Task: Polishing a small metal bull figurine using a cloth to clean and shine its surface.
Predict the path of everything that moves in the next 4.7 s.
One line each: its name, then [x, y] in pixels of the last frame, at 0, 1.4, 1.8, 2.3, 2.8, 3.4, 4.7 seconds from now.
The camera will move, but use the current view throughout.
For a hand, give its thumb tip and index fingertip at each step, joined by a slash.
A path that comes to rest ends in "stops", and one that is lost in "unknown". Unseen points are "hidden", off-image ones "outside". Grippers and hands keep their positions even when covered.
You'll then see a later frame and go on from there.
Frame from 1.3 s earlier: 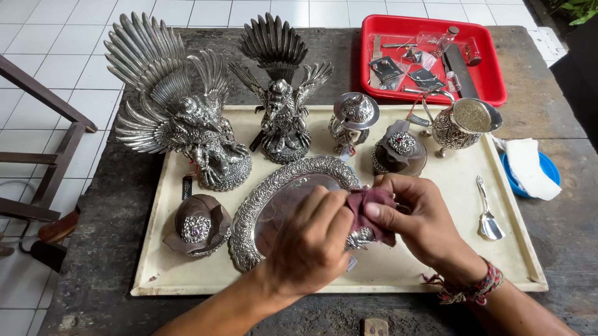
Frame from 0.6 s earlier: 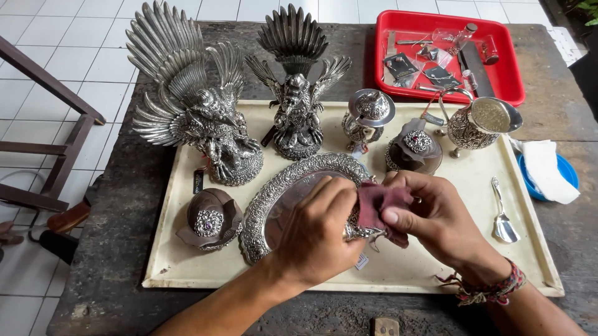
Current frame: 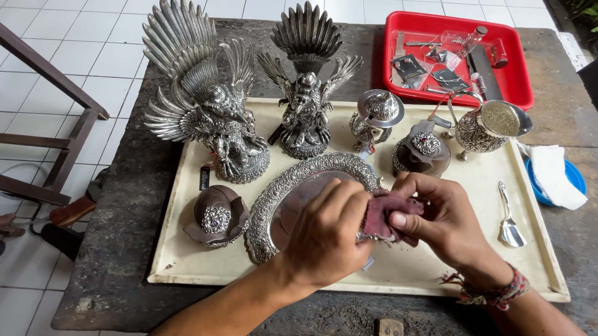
small brass and silver bull figurine: [364, 230] [370, 231] [369, 234] [372, 239] [373, 236] [363, 220] [374, 220]
maroon polishing cloth: [389, 214] [388, 216] [389, 221] [389, 223] [387, 220] [385, 219] [400, 227]
left hand: [369, 222]/[366, 202] [360, 202]/[362, 212] [368, 203]/[366, 214] [373, 203]/[364, 218] [369, 195]/[362, 217] [358, 182]/[346, 210] [369, 210]/[367, 208]
right hand: [393, 219]/[390, 211] [386, 237]/[382, 208] [380, 236]/[384, 214] [370, 231]/[398, 225] [365, 233]/[391, 223] [378, 231]/[382, 213] [401, 224]/[410, 218]

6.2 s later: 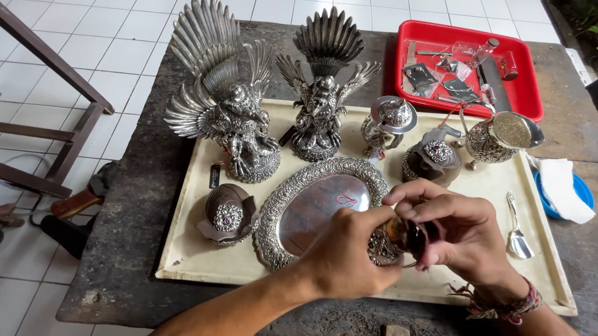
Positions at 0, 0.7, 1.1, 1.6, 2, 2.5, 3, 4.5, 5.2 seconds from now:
small brass and silver bull figurine: [387, 241] [384, 238] [380, 231] [377, 223] [379, 227] [379, 228] [379, 227] [385, 218] [387, 232]
maroon polishing cloth: [427, 240] [409, 227] [408, 219] [407, 216] [414, 220] [424, 239] [436, 248] [430, 232] [434, 253]
left hand: [404, 261]/[404, 237] [387, 248]/[383, 220] [399, 243]/[383, 221] [388, 245]/[382, 230] [387, 249]/[374, 239] [393, 248]/[388, 244] [386, 251]/[386, 244] [404, 236]/[400, 227] [411, 256]/[408, 243]
right hand: [423, 262]/[412, 219] [402, 237]/[419, 233] [405, 233]/[413, 219] [398, 238]/[414, 213] [407, 239]/[425, 229] [425, 246]/[424, 233] [447, 242]/[439, 233] [424, 224]/[426, 217] [424, 232]/[424, 231]

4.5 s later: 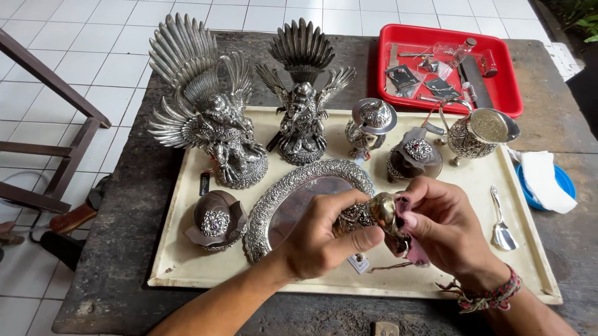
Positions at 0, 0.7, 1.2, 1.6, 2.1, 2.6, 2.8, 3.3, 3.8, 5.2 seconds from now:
small brass and silver bull figurine: [364, 217] [367, 230] [367, 233] [364, 232] [362, 231] [369, 234] [368, 234] [358, 217] [364, 218] [383, 228]
maroon polishing cloth: [409, 229] [414, 248] [418, 250] [414, 243] [436, 247] [418, 245] [416, 243] [410, 210] [396, 219] [430, 232]
left hand: [381, 233]/[381, 225] [388, 252]/[388, 240] [388, 257]/[384, 238] [385, 255]/[381, 236] [381, 255]/[380, 239] [389, 261]/[389, 242] [390, 260]/[389, 239] [382, 238]/[374, 217] [379, 231]/[364, 201] [385, 242]/[367, 203]
right hand: [404, 221]/[407, 214] [404, 228]/[405, 228] [398, 228]/[408, 227] [401, 245]/[401, 227] [431, 241]/[418, 218] [408, 237]/[412, 236] [407, 235]/[415, 232] [413, 210]/[403, 203] [400, 219]/[383, 183] [425, 241]/[403, 211]

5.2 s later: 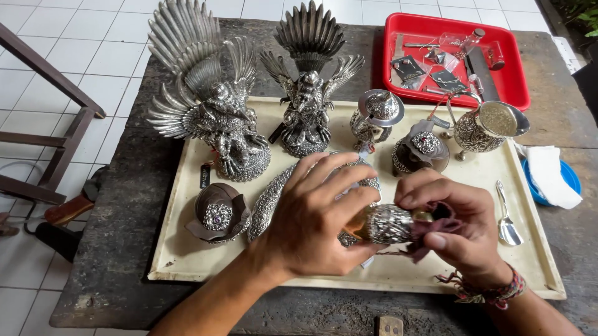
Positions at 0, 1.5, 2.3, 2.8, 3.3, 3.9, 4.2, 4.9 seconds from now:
small brass and silver bull figurine: [388, 224] [399, 187] [391, 187] [384, 198] [384, 205] [388, 202] [381, 195] [380, 196]
maroon polishing cloth: [435, 229] [433, 196] [423, 230] [408, 203] [408, 216] [422, 216] [403, 209] [406, 209]
left hand: [390, 238]/[372, 199] [362, 196]/[371, 166] [372, 194]/[363, 182] [381, 209]/[378, 196] [384, 216]/[381, 203] [368, 201]/[370, 185] [373, 204]/[372, 187] [364, 195]/[365, 184]
right hand: [431, 238]/[407, 207] [419, 206]/[424, 185] [423, 222]/[431, 216] [381, 217]/[385, 175] [400, 207]/[407, 204] [421, 208]/[398, 183] [393, 208]/[405, 192] [402, 210]/[395, 186]

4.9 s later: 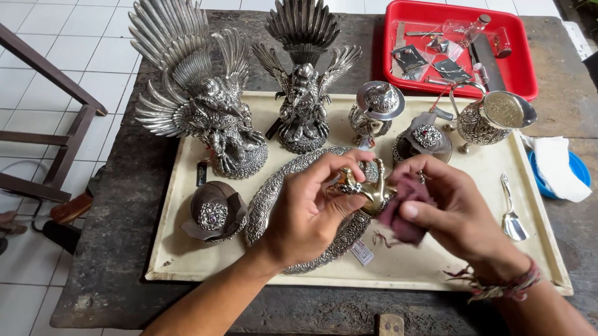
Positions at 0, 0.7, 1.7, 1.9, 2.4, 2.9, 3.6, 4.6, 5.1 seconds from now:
small brass and silver bull figurine: [378, 196] [386, 191] [390, 190] [392, 184] [392, 188] [387, 189] [379, 189] [385, 190] [383, 194]
maroon polishing cloth: [406, 207] [418, 202] [420, 199] [427, 193] [424, 195] [419, 194] [410, 191] [421, 196] [410, 202]
left hand: [361, 196]/[363, 183] [356, 184]/[353, 174] [361, 181]/[358, 191] [367, 201]/[362, 180] [373, 194]/[363, 183] [374, 200]/[364, 195] [381, 199]/[368, 196] [367, 192]/[363, 188] [376, 199]/[366, 197]
right hand: [402, 209]/[395, 183] [390, 217]/[388, 166] [398, 216]/[400, 178] [406, 206]/[403, 181] [403, 213]/[397, 168] [396, 213]/[394, 174] [387, 208]/[399, 189] [403, 207]/[392, 172] [404, 203]/[404, 198]

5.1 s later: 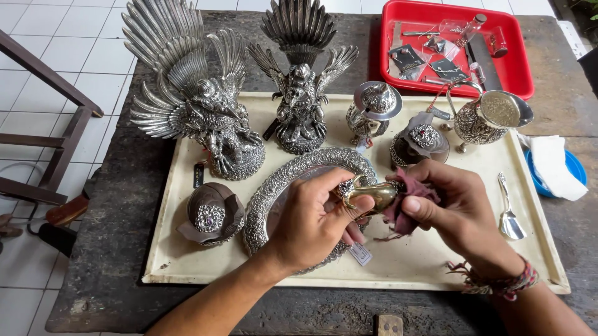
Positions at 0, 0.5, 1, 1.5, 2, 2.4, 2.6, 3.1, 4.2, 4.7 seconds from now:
small brass and silver bull figurine: [381, 194] [387, 190] [379, 197] [380, 195] [379, 192] [381, 189] [376, 192] [372, 195] [369, 184] [371, 185]
maroon polishing cloth: [408, 202] [398, 210] [405, 203] [411, 196] [409, 201] [413, 199] [404, 201] [402, 200] [403, 187] [399, 195]
left hand: [374, 200]/[364, 198] [374, 201]/[362, 199] [377, 205]/[360, 207] [375, 203]/[363, 202] [375, 200]/[366, 200] [360, 186]/[357, 188] [371, 198]/[363, 198] [368, 194]/[360, 193] [357, 179]/[359, 191] [361, 184]/[365, 192]
right hand: [402, 203]/[402, 198] [379, 224]/[393, 186] [390, 209]/[415, 202] [387, 220]/[406, 200] [380, 218]/[399, 193] [391, 217]/[384, 176] [381, 219]/[394, 192] [380, 229]/[392, 189] [406, 201]/[415, 181] [394, 206]/[387, 175]

